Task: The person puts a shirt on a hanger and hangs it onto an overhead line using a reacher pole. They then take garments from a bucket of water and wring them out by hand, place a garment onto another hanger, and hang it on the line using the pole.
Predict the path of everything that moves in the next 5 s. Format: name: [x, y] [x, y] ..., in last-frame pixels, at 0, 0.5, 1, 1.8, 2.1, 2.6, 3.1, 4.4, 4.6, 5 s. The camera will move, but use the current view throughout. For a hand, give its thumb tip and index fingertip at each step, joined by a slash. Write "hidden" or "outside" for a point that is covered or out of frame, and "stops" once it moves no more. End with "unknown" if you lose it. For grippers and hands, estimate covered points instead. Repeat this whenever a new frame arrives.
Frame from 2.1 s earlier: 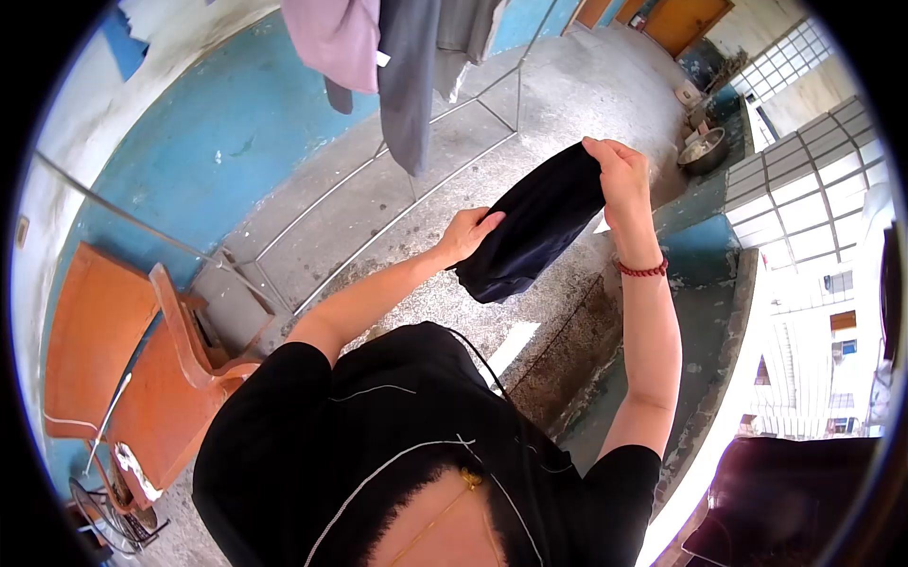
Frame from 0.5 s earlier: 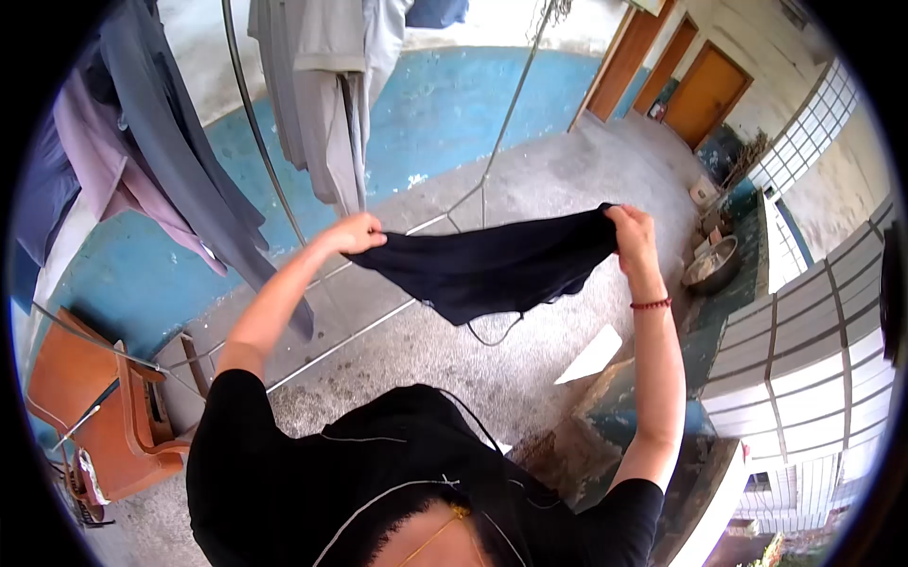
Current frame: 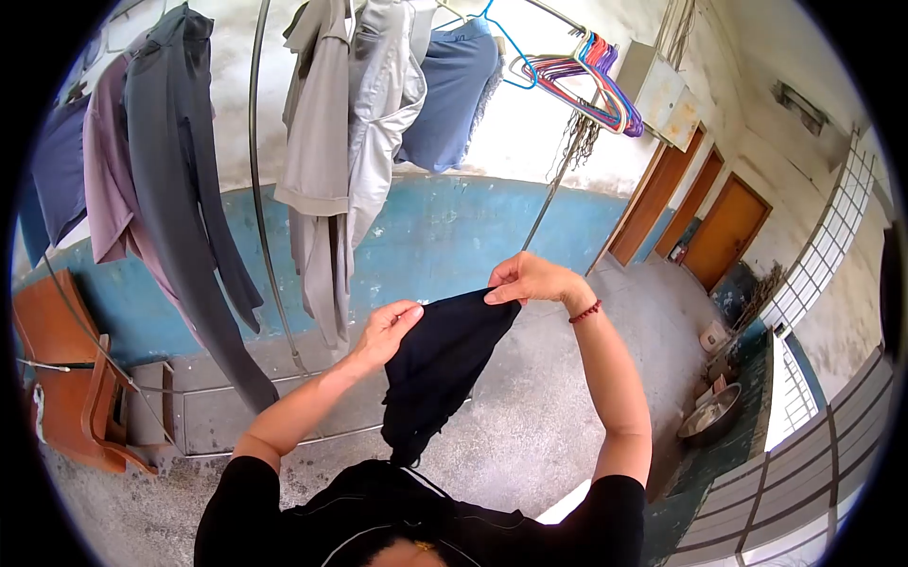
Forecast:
black garment: [433, 361] [405, 339] [409, 340] [354, 348] [316, 389] [162, 491] hidden hidden hidden hidden
cream plastic hanger: hidden [570, 81] [575, 75] [506, 255] [486, 372] [191, 485] hidden hidden hidden hidden
left hand: [419, 311]/[423, 314] [412, 275]/[412, 279] [395, 267]/[396, 274] [330, 268]/[327, 274] [293, 300]/[293, 302] [119, 455]/[113, 442] unknown
right hand: [493, 296]/[502, 299] [617, 101]/[616, 101] [605, 85]/[606, 86] [549, 269]/[528, 287] [462, 288]/[457, 322] [146, 457]/[167, 447] unknown

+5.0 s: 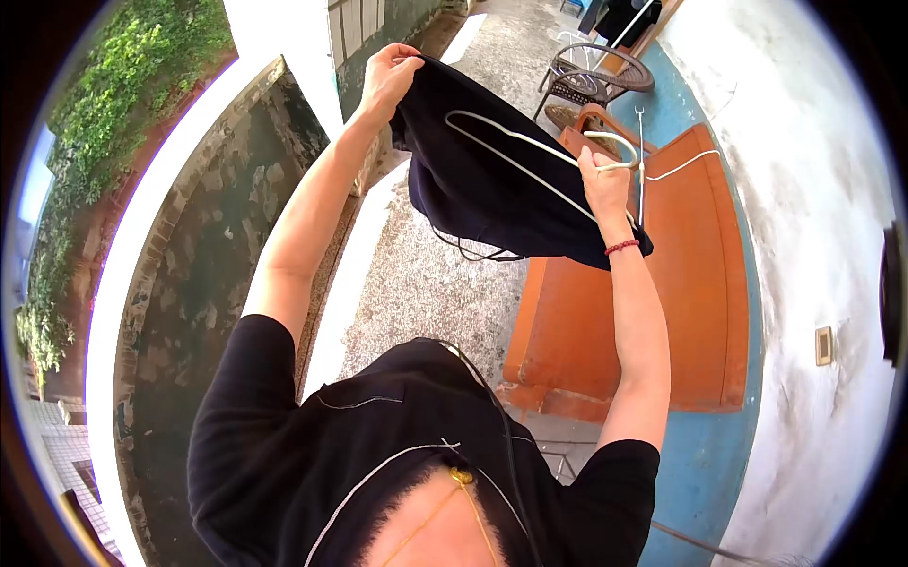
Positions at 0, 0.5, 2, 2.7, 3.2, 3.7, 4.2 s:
black garment: [497, 177] [564, 74] [609, 23] [592, 61] [588, 81] [587, 77] [564, 68]
cream plastic hanger: [553, 167] [589, 80] [616, 15] [596, 52] [589, 73] [588, 68] [566, 61]
metal reacher pole: [641, 196] [641, 196] [641, 196] [641, 196] [633, 195] [633, 195] [621, 190]
left hand: [421, 60]/[421, 56] [501, 130]/[503, 126] [560, 16]/[555, 15] [545, 49]/[540, 49] [553, 68]/[551, 67] [553, 68]/[548, 68] [530, 64]/[525, 63]
right hand: [584, 151]/[590, 174] [582, 67]/[586, 86] [621, 58]/[628, 56] [597, 88]/[598, 87] [636, 194]/[647, 198] [646, 190]/[649, 194] [621, 173]/[622, 180]

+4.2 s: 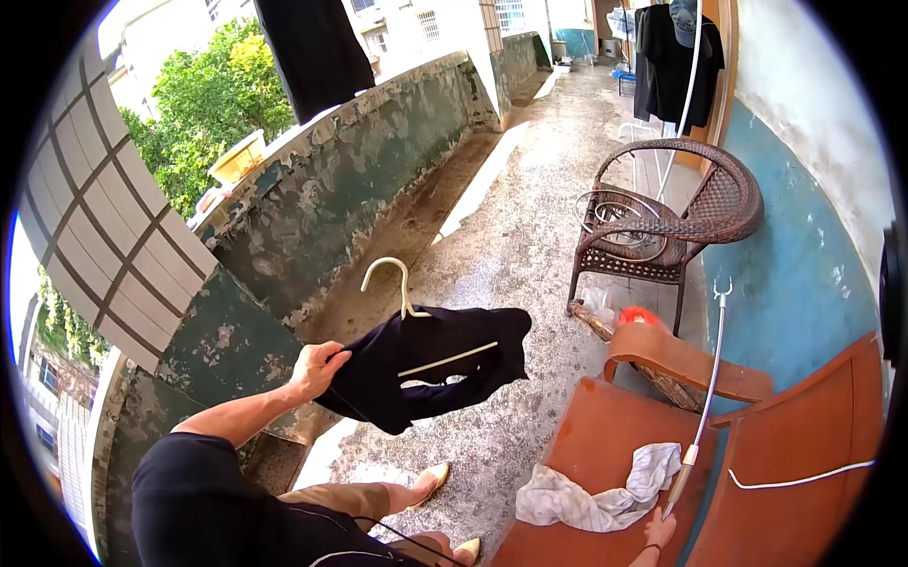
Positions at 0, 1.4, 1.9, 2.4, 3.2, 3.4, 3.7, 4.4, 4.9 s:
black garment: [426, 361] outside outside outside outside outside outside outside hidden
cream plastic hanger: [423, 337] outside outside outside outside outside outside hidden hidden
metal reacher pole: [690, 456] [531, 117] [488, 12] outside outside outside outside outside [496, 47]
left hand: [348, 355]/[343, 353] [415, 9]/outside outside [449, 3]/[444, 2] [394, 139]/[396, 144] [393, 144]/[395, 148] [386, 138]/[387, 143] [392, 119]/[394, 124] [466, 92]/[470, 100]
right hand: [658, 507]/[655, 520] [531, 159]/[547, 180] [495, 96]/[495, 98] outside/[481, 1] outside outside outside outside [507, 59]/[514, 65]

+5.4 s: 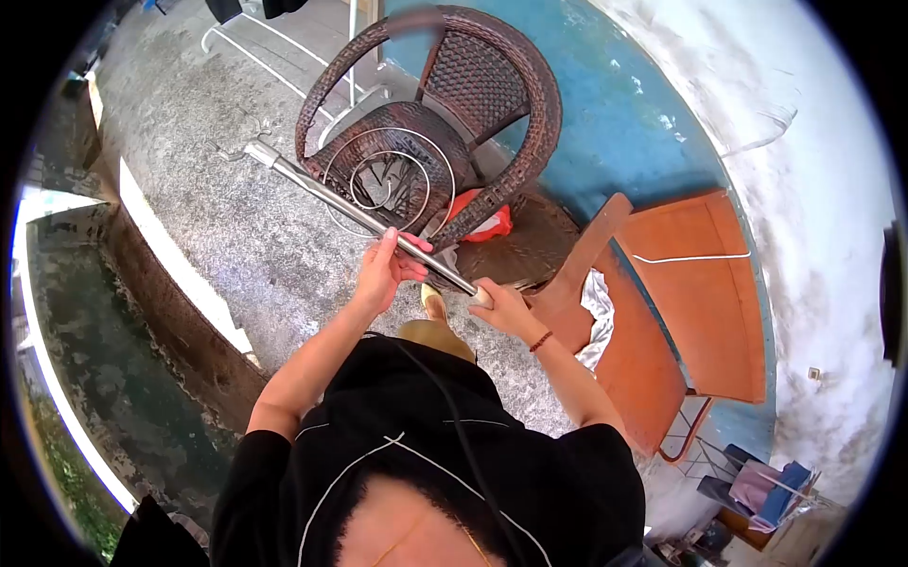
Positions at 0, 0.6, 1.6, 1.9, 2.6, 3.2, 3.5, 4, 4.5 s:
metal reacher pole: [348, 210] [569, 263] [604, 250] [611, 242] hidden hidden hidden hidden hidden
left hand: [389, 229]/[417, 242] [446, 288]/[441, 287] [360, 291]/[358, 296] [319, 300]/[317, 301] [164, 212]/[167, 213] [98, 119]/[98, 121] [80, 119]/[79, 122] unknown
right hand: [474, 307]/[481, 295] [607, 295]/[605, 290] [605, 281]/[609, 272] [576, 256]/[579, 252] [274, 134]/[275, 130] [143, 60]/[145, 60] [126, 61]/[128, 58] [167, 38]/[170, 36] unknown

